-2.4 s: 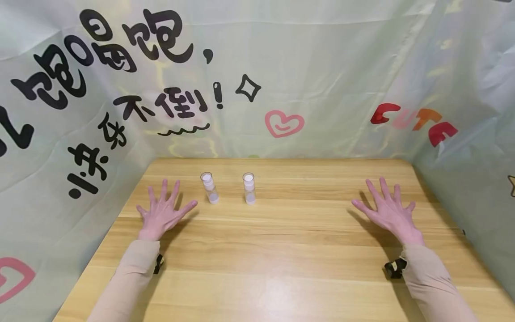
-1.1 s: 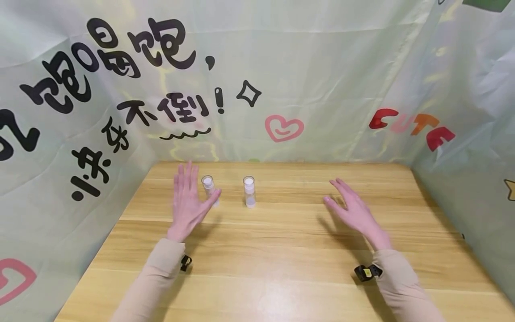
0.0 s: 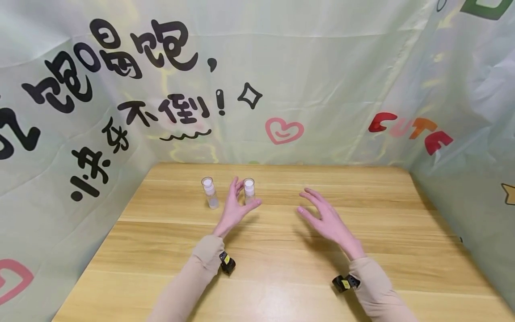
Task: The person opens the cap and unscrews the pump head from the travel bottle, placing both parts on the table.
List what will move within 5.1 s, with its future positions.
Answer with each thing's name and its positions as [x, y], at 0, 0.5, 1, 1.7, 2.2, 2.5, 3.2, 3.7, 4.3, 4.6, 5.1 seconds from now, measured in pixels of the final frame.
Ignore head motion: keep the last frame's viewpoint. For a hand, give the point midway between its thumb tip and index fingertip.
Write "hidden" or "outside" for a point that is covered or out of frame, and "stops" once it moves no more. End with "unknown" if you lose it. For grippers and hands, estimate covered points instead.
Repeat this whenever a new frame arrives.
clear travel bottle: [250, 198] [250, 198] [251, 199] [268, 213] [277, 224] [278, 226] stops
clear plastic cap: [249, 184] [249, 184] [250, 185] [268, 200] [277, 212] [279, 214] [280, 214] [283, 208] [311, 191] [328, 193] [340, 199]
white pump head: [249, 187] [249, 187] [250, 187] [268, 203] [277, 215] stops
left hand: [252, 189] [258, 190] [262, 196] [284, 209] [295, 229] stops
right hand: [304, 202] [300, 202] [299, 203] [296, 203] [286, 210] [282, 217] [281, 217] [284, 211] [310, 195] [328, 195] [340, 202]

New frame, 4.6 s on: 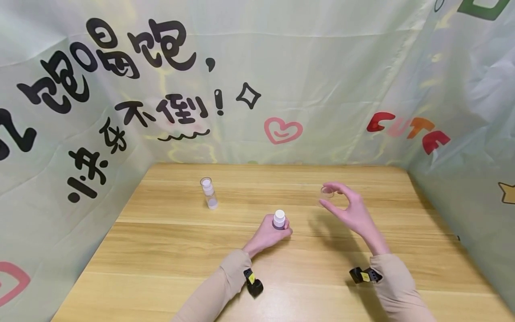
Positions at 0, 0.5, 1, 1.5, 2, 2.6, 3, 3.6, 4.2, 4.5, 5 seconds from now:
clear plastic cap: [327, 192] [338, 199] [339, 209] stops
right hand: [327, 195] [338, 201] [343, 209] [337, 206] [289, 212] [277, 222] [278, 223] [277, 223] [274, 219] stops

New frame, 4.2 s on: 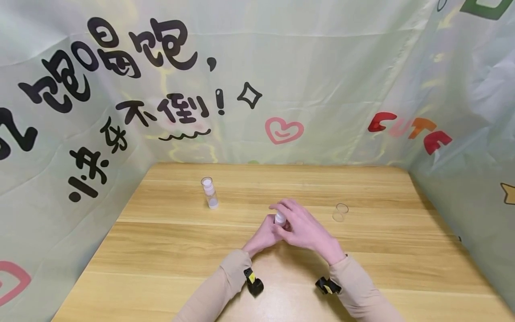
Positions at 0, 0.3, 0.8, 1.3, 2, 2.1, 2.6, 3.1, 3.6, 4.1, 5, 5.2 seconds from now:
white pump head: [280, 218] [280, 217] [280, 217] [280, 217] [281, 216] [281, 217] [280, 217] [280, 216] [285, 210] [305, 192] [311, 205] [310, 206]
right hand: [275, 219] [277, 218] [276, 216] [276, 216] [276, 215] [276, 215] [275, 216] [275, 216] [284, 209] [304, 193] [313, 206] [312, 207]

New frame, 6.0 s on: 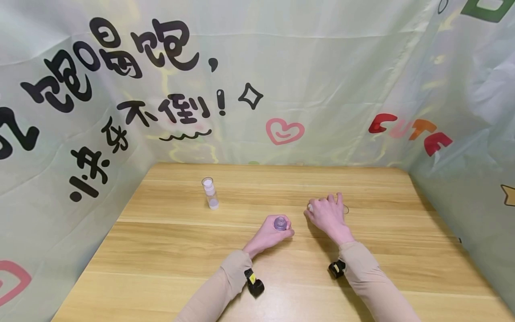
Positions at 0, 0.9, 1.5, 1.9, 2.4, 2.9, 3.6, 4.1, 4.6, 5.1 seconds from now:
clear travel bottle: [280, 225] [280, 225] [280, 206] stops
clear plastic cap: [208, 183] [208, 183] [208, 183] [208, 183] [208, 183] [208, 183] [208, 183] [208, 183] [208, 183] [215, 192]
white pump head: [209, 187] [209, 187] [209, 187] [209, 187] [209, 187] [209, 187] [209, 187] [209, 187] [209, 187] [216, 196]
left hand: [297, 234] [296, 233] [295, 214] [297, 212] [299, 206] [286, 192] [212, 179] [216, 187] [222, 189] [233, 198]
right hand: [313, 211] [314, 201] [319, 200] [319, 202] [321, 203] [323, 204] [325, 205] stops

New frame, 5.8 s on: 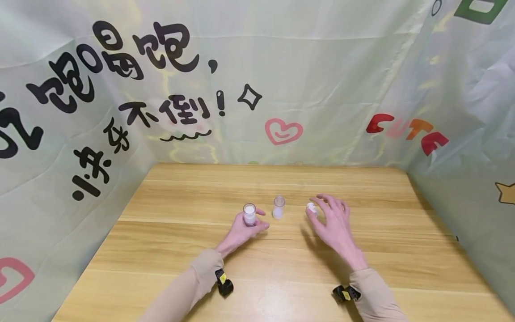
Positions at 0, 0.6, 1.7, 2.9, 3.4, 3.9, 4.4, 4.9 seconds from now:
clear travel bottle: [250, 223] [276, 231] stops
clear plastic cap: [249, 210] [277, 219] [281, 210] [337, 205] [350, 216] [348, 223] [347, 230] [347, 232]
white pump head: [249, 213] [277, 220] stops
left hand: [271, 222] [297, 234] stops
right hand: [314, 206] [282, 215] [280, 214] [334, 206] [344, 218] [345, 227] [346, 234] [343, 229]

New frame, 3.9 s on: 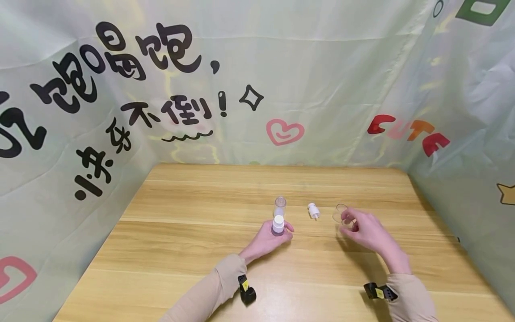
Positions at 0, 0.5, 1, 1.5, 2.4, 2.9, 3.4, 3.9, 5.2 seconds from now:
right hand: [346, 227] [347, 235] [345, 230] [303, 220] [276, 227] [277, 227] [274, 225] stops

